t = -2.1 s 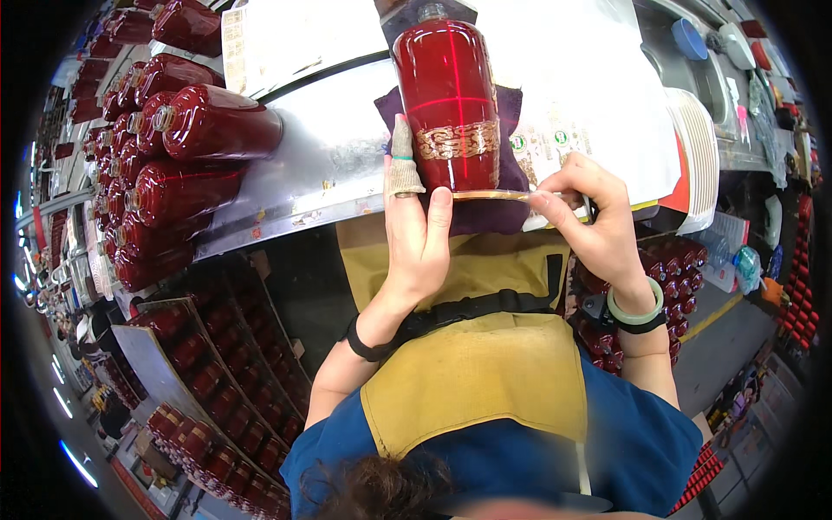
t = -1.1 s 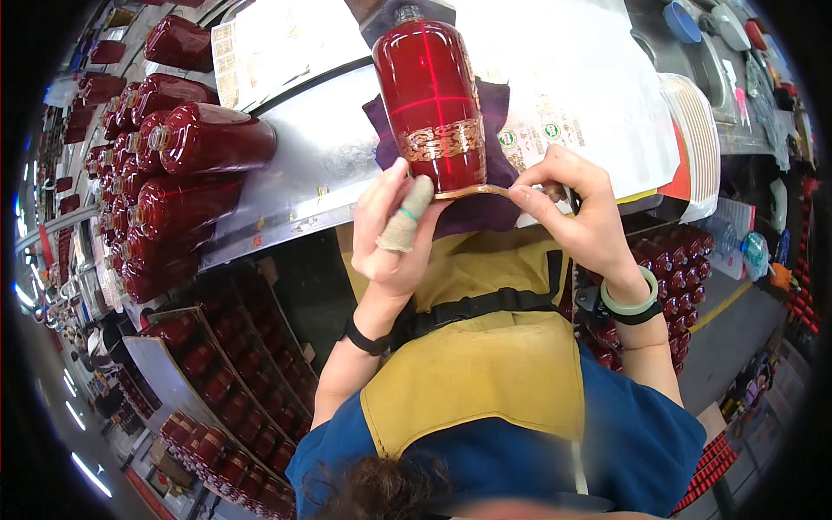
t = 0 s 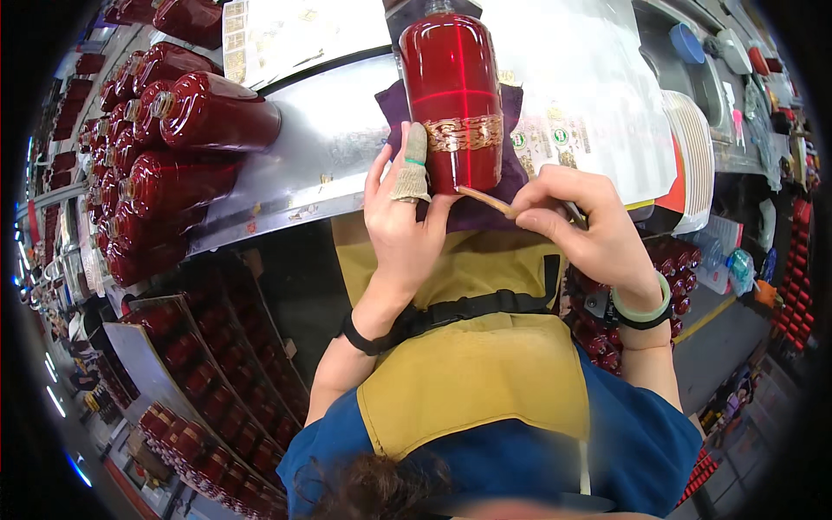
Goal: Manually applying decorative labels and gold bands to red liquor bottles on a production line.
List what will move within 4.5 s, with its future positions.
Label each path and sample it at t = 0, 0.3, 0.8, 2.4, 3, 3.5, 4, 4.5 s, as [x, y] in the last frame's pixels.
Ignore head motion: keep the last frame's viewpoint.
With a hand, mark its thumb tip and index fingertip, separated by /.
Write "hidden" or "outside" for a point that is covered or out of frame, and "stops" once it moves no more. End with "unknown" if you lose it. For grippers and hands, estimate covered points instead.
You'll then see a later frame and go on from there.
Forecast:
red bottle with gold band: [452, 101] [454, 104] [453, 95] [89, 212] [101, 155] [101, 155] [101, 155] hidden
thin gold strip: [485, 199] [460, 216] [494, 178] [534, 74] [559, 73] [581, 74] hidden hidden
red glass bottle: [143, 264] [143, 264] [143, 264] [143, 264] [143, 264] [139, 251] [150, 255] [260, 214]
left hand: [446, 189]/[417, 136] [433, 202]/[409, 132] [434, 180]/[400, 122] [88, 198]/[81, 204] [92, 177]/[92, 188] [165, 231]/[125, 263] [150, 263]/[144, 271] [190, 255]/[239, 163]
right hand: [524, 220]/[520, 210] [488, 227]/[495, 217] [532, 184]/[535, 179] [577, 54]/[578, 63] [585, 59]/[594, 64] [627, 41]/[622, 40] [711, 89]/[703, 73] [622, 30]/[614, 21]

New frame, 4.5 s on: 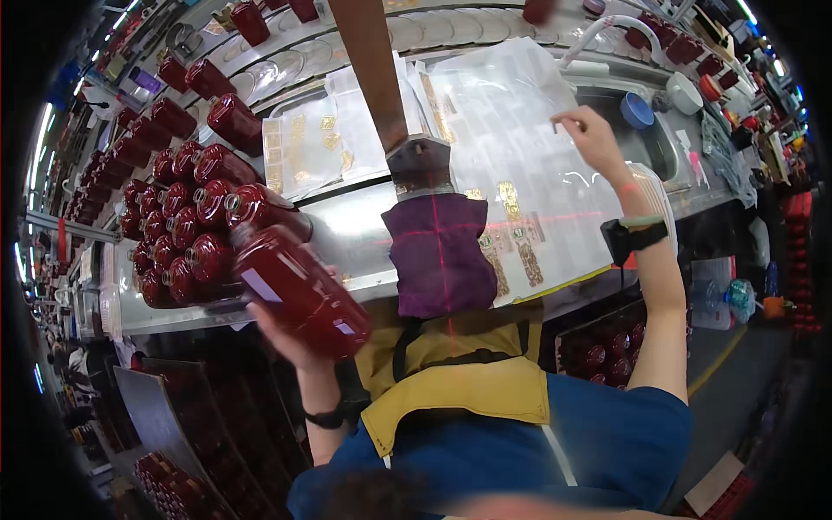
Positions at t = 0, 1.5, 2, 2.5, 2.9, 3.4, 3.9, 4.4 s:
red glass bottle: [299, 291] [434, 216] stops
white cover paper sheet: [364, 114] [378, 114] [359, 121] [361, 131] [351, 122] [352, 119] [354, 117] [365, 64]
left hand: [244, 312]/[283, 254] [392, 220]/[374, 199] [373, 221]/[359, 200] [364, 221]/[348, 201] [345, 139]/[324, 107] [314, 117]/[309, 93] [309, 118]/[302, 105] [360, 148]/[343, 130]
right hand: [562, 124]/[555, 118] [409, 67]/[411, 57] [406, 109]/[408, 103] [383, 119]/[378, 104] [372, 106]/[380, 100] [381, 90]/[394, 88] [391, 81]/[402, 81] [411, 26]/[416, 30]

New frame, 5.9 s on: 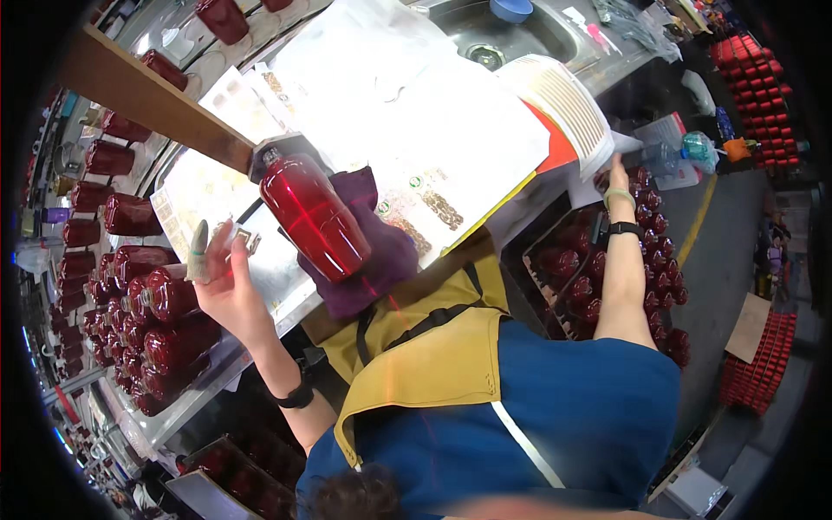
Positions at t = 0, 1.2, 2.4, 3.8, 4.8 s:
gold character label: [244, 239] hidden [305, 214] stops
left hand: [234, 263]/[199, 247] [359, 272]/[301, 232] [355, 270]/[277, 216] [327, 231]/[277, 207] [328, 230]/[278, 207]
right hand: [595, 146]/[587, 153] [457, 48]/[459, 44] [307, 201]/[299, 195] [300, 196]/[287, 183] [297, 191]/[286, 172]

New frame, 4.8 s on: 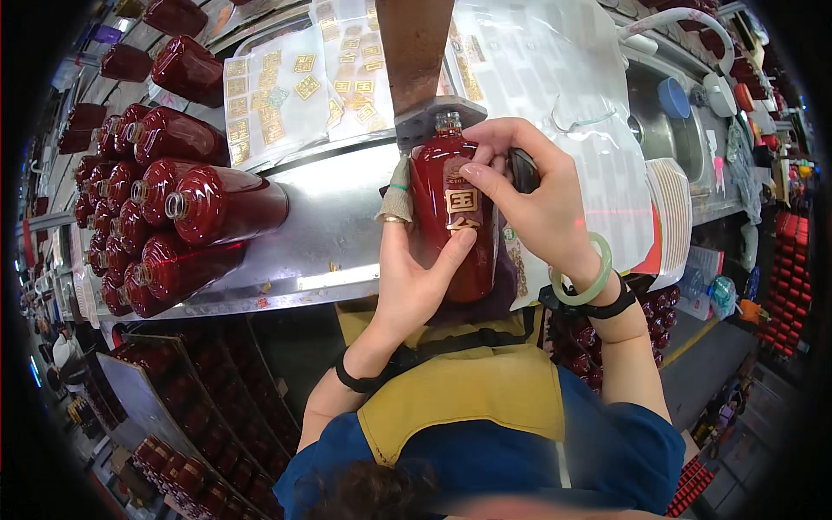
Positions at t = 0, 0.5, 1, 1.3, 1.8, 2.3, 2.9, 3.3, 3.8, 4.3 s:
dark green squeegee card: [523, 169] [528, 150] [524, 136] [460, 157] [501, 86] [512, 158] [510, 157] [523, 160] stops
left hand: [471, 232]/[420, 163] [471, 230]/[419, 166] [472, 231]/[420, 167] [470, 232]/[418, 171] [471, 221]/[418, 159] [440, 161]/[428, 135] [450, 163]/[431, 134] [418, 163]/[424, 134] [418, 168]/[424, 134] [446, 180]/[422, 131]
right hand: [471, 171]/[471, 141] [483, 140]/[474, 129] [507, 128]/[499, 100] [496, 153]/[456, 125] [509, 82]/[491, 64] [465, 162]/[471, 139] [467, 166]/[473, 140] [516, 150]/[520, 127] [507, 150]/[514, 137] [488, 163]/[503, 146]

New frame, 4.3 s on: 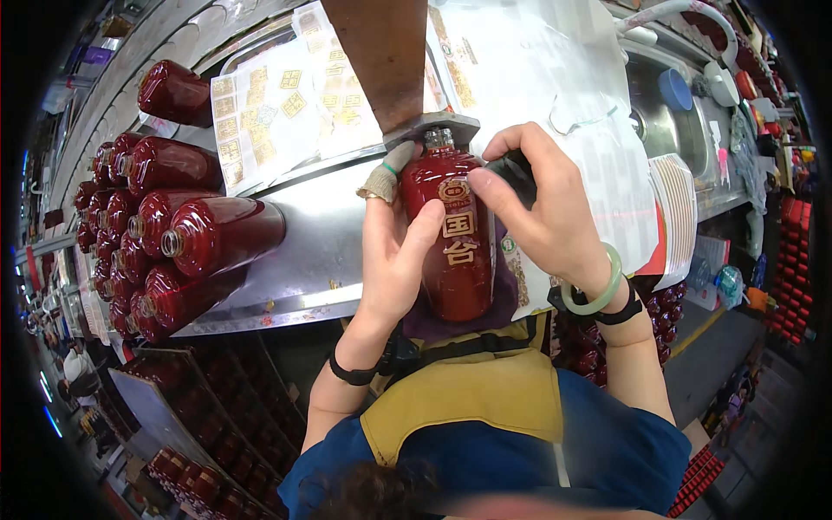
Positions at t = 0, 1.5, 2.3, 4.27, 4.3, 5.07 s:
dark green squeegee card: [512, 174] [510, 172] [520, 158] [531, 218] [533, 217] [533, 233]
left hand: [438, 199]/[413, 147] [439, 188]/[417, 148] [429, 204]/[405, 158] [435, 235]/[406, 174] [427, 232]/[405, 174] [455, 254]/[408, 175]
right hand: [481, 180]/[497, 160] [466, 189]/[479, 155] [496, 170]/[489, 134] [482, 226]/[484, 166] [484, 225]/[486, 166] [493, 228]/[491, 213]

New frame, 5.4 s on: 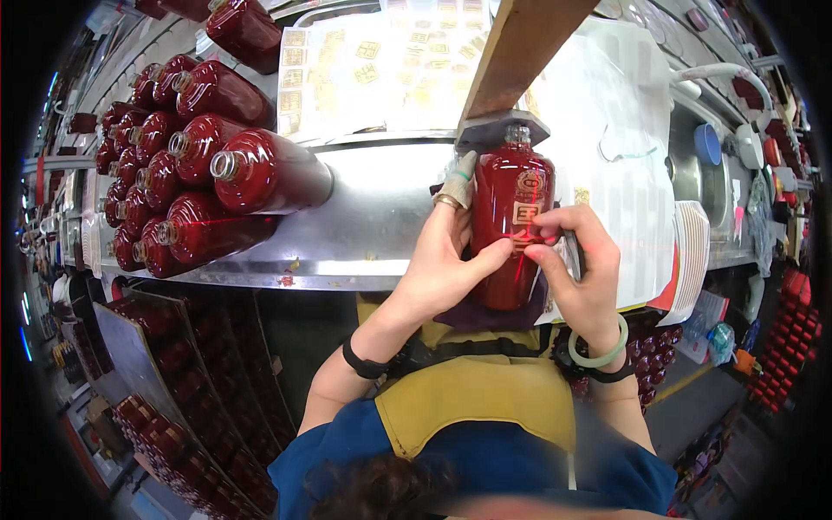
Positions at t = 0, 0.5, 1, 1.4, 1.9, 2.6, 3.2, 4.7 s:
gold character label: [526, 212] [529, 197] [649, 319] hidden hidden hidden hidden hidden
gold character label: hidden hidden hidden [415, 120] [519, 199] [525, 238] [515, 209] [609, 338]
dark green squeegee card: [572, 252] [581, 246] [590, 248] [596, 249] [603, 250] [583, 233] [571, 200] hidden
left hand: [513, 244]/[473, 159] [502, 206]/[456, 145] [430, 142]/[438, 123] [398, 119]/[393, 88] [502, 239]/[527, 229] [463, 226]/[436, 158] [515, 240]/[469, 163] [430, 139]/[432, 104]
right hand: [530, 247]/[543, 223] [551, 229]/[560, 220] [663, 321]/[664, 322] [637, 311]/[637, 310] [580, 244]/[570, 243] [545, 224]/[547, 213] [535, 189]/[541, 183] [620, 331]/[614, 325]

